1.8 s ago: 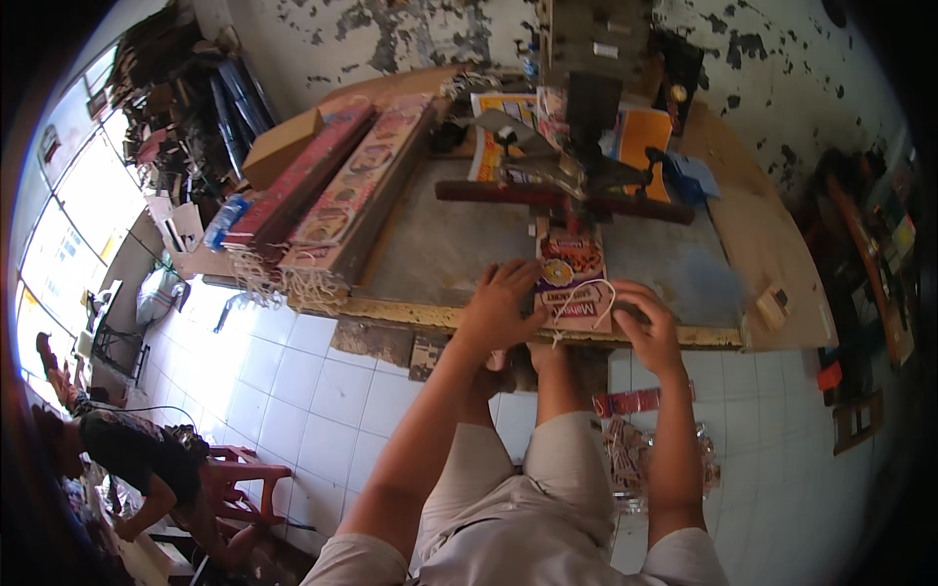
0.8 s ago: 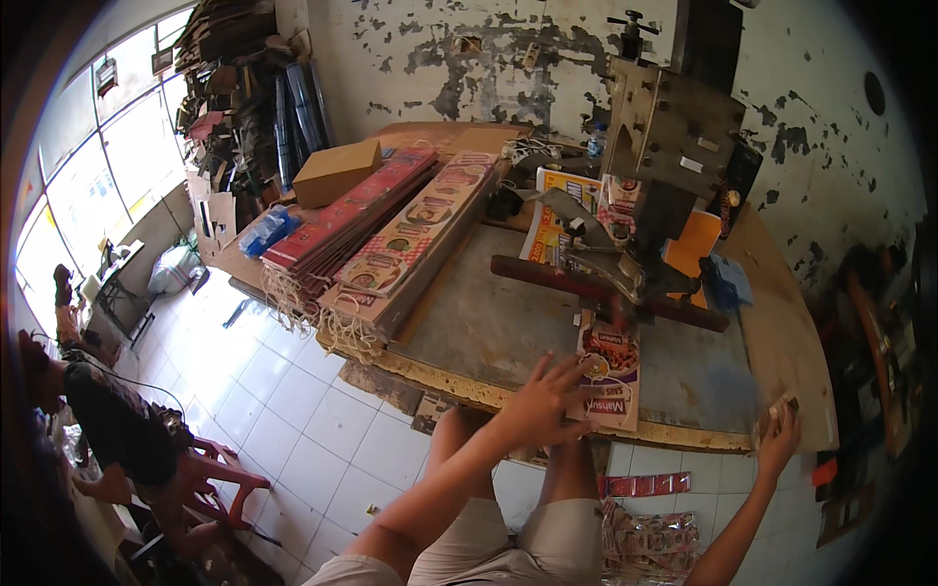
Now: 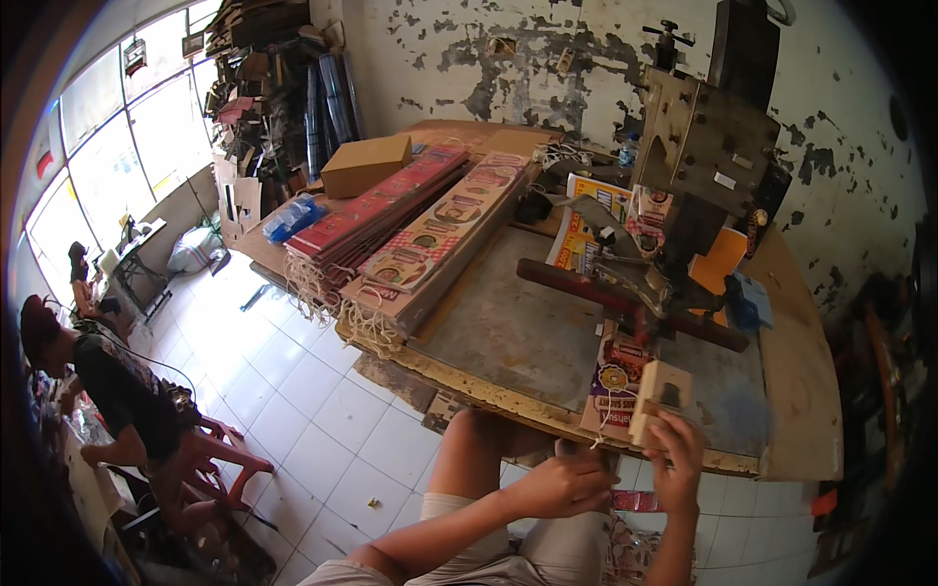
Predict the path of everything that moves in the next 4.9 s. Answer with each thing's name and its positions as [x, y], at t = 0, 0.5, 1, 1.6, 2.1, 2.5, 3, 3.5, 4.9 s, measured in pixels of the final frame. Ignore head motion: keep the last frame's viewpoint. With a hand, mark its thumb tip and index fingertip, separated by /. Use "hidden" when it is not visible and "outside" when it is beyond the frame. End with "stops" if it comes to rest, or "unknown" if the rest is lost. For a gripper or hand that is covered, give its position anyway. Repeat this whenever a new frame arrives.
small wooden jig block with dark patch: [663, 403] [626, 404] stops
clear plastic strip: hidden hidden hidden hidden hidden hidden [740, 411] [745, 411] [780, 419]
left hand: [600, 498]/[614, 479] [598, 407]/[601, 380] [601, 415]/[600, 383] [600, 413]/[599, 383] stops
right hand: [643, 452]/[654, 429] [684, 416]/[702, 394] [718, 415]/[726, 401] [732, 417]/[733, 404] [731, 427]/[734, 406] [735, 426]/[743, 408] [736, 428]/[745, 413] [752, 421]/[757, 408] [789, 415]/[795, 407]

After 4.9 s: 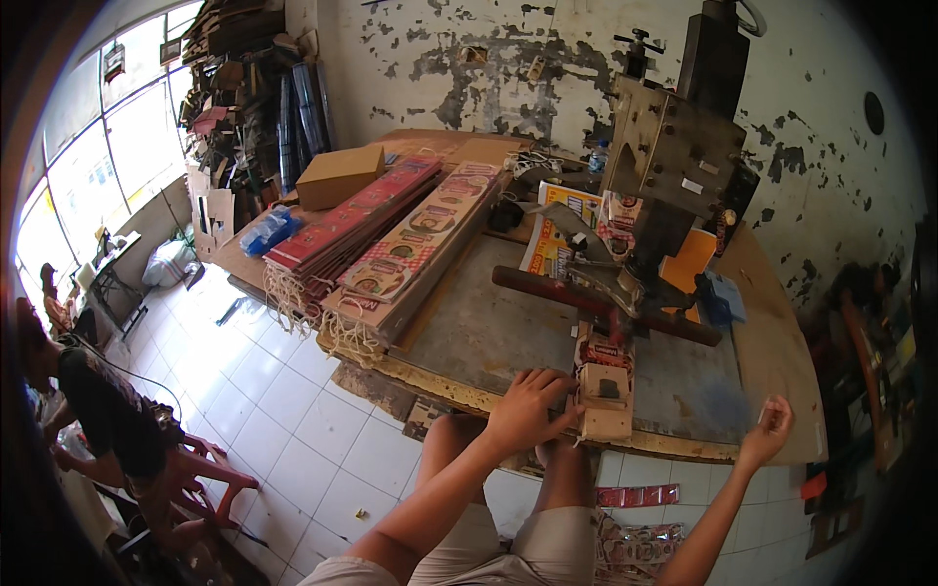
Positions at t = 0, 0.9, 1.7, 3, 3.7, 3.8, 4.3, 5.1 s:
clear plastic strip: [759, 409] [718, 405] [804, 442] [600, 371] [581, 349] [581, 348] [595, 361] [619, 341]
left hand: [576, 407]/[574, 383] [589, 415]/[595, 389] [697, 477]/[705, 431] [569, 351]/[580, 321] [567, 354]/[571, 346] [573, 358]/[576, 350] [578, 374]/[583, 366] [583, 348]/[577, 325]
right hand: [768, 404]/[773, 397] [720, 417]/[732, 400] [802, 434]/[811, 431] [640, 403]/[608, 372] [653, 386]/[674, 362] [646, 391]/[669, 365] [702, 368]/[698, 365] [648, 371]/[655, 342]

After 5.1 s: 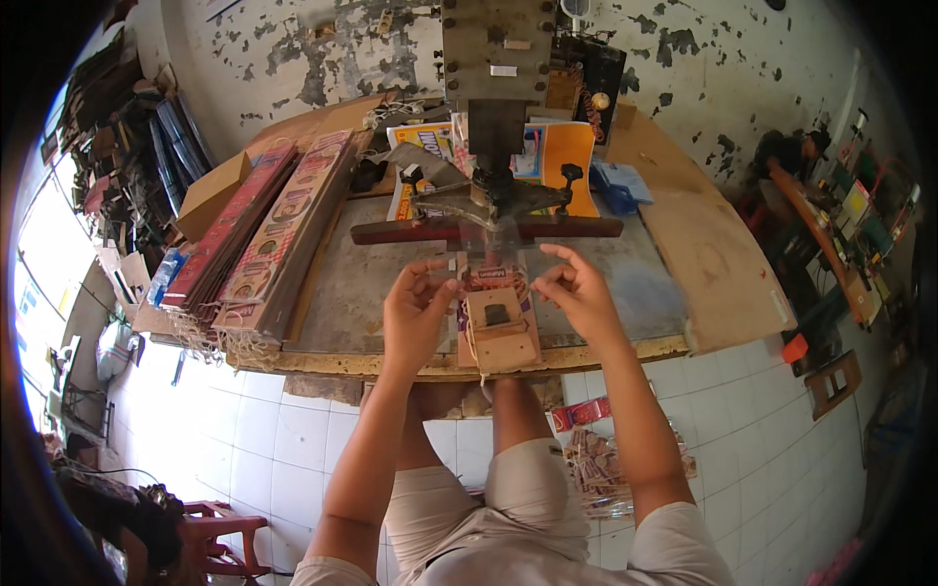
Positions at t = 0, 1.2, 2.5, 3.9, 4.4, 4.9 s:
small wooden jig block with dark patch: [500, 328] [498, 333] [501, 336] [533, 343] [531, 355] [514, 337]
clear plastic strip: [492, 264] [494, 312] [494, 316] hidden hidden hidden
left hand: [452, 284]/[440, 262] [469, 351]/[468, 323] [472, 348]/[469, 332] [452, 353]/[444, 321] [459, 340]/[460, 294] [459, 340]/[458, 297]
right hand: [538, 285]/[540, 252] [528, 335]/[521, 311] [525, 334]/[520, 313] [547, 389]/[548, 368] [547, 403]/[542, 382] [531, 386]/[526, 361]

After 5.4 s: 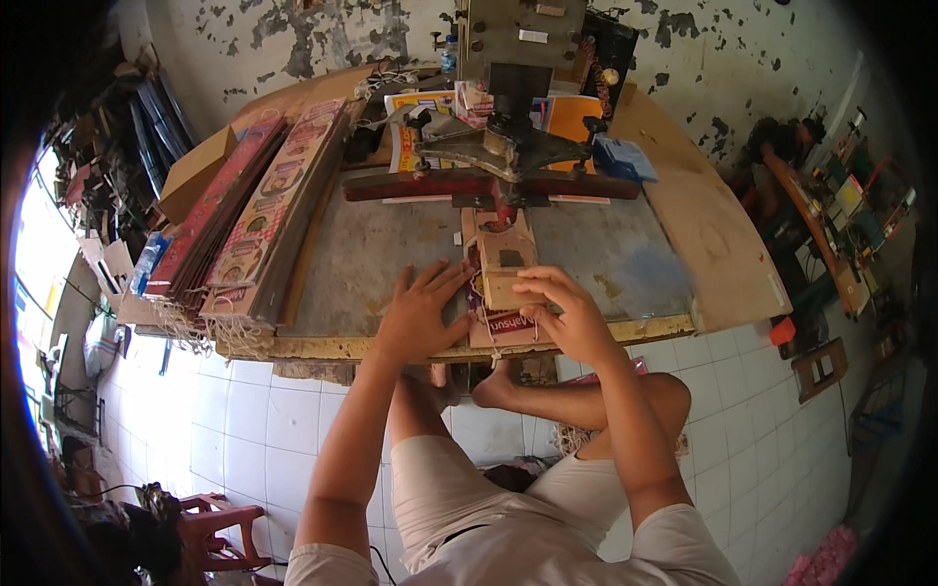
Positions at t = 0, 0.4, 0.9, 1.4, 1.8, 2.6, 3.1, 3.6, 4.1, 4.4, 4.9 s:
right hand: [525, 311]/[517, 288] [515, 282]/[507, 259] [511, 285]/[507, 262] [514, 283]/[510, 259] [514, 282]/[512, 260] [535, 273]/[532, 254] stops

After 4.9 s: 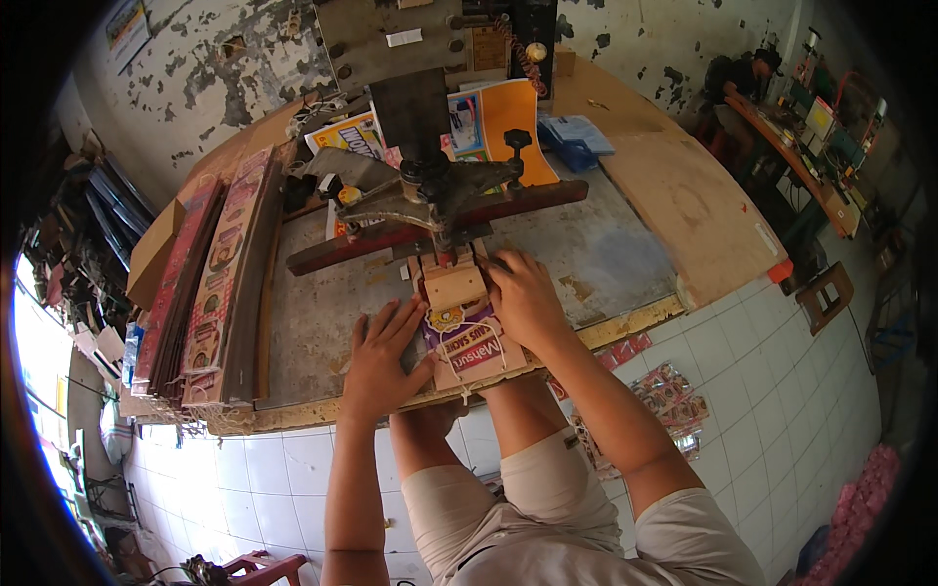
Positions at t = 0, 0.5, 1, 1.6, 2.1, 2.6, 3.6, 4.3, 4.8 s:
small wooden jig block with dark patch: [453, 283] [453, 283] [452, 281] [456, 282] [460, 302] [667, 262] [695, 257] stops
right hand: [498, 285]/[485, 260] [496, 279]/[490, 258] [489, 268]/[484, 253] [495, 290]/[486, 267] [490, 333]/[491, 306] [672, 304]/[685, 290] [545, 372]/[550, 341] [551, 367]/[556, 337] [552, 365]/[560, 335]

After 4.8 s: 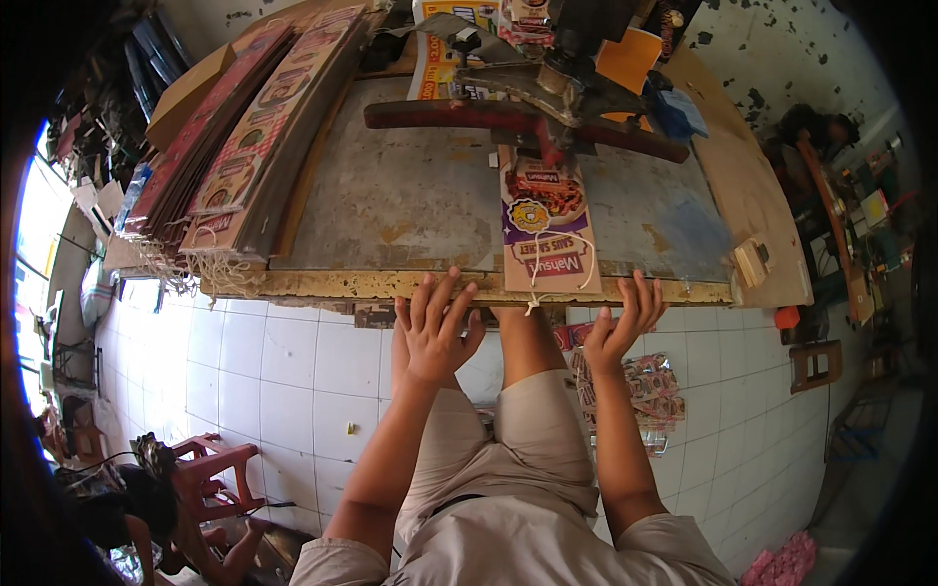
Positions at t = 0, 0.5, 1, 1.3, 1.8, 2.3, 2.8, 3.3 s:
right hand: [606, 307]/[622, 280] [607, 309]/[623, 280] [605, 309]/[622, 281] [605, 310]/[622, 280] [606, 309]/[621, 281] [606, 310]/[621, 282] [605, 309]/[622, 280] [571, 316]/[603, 278]

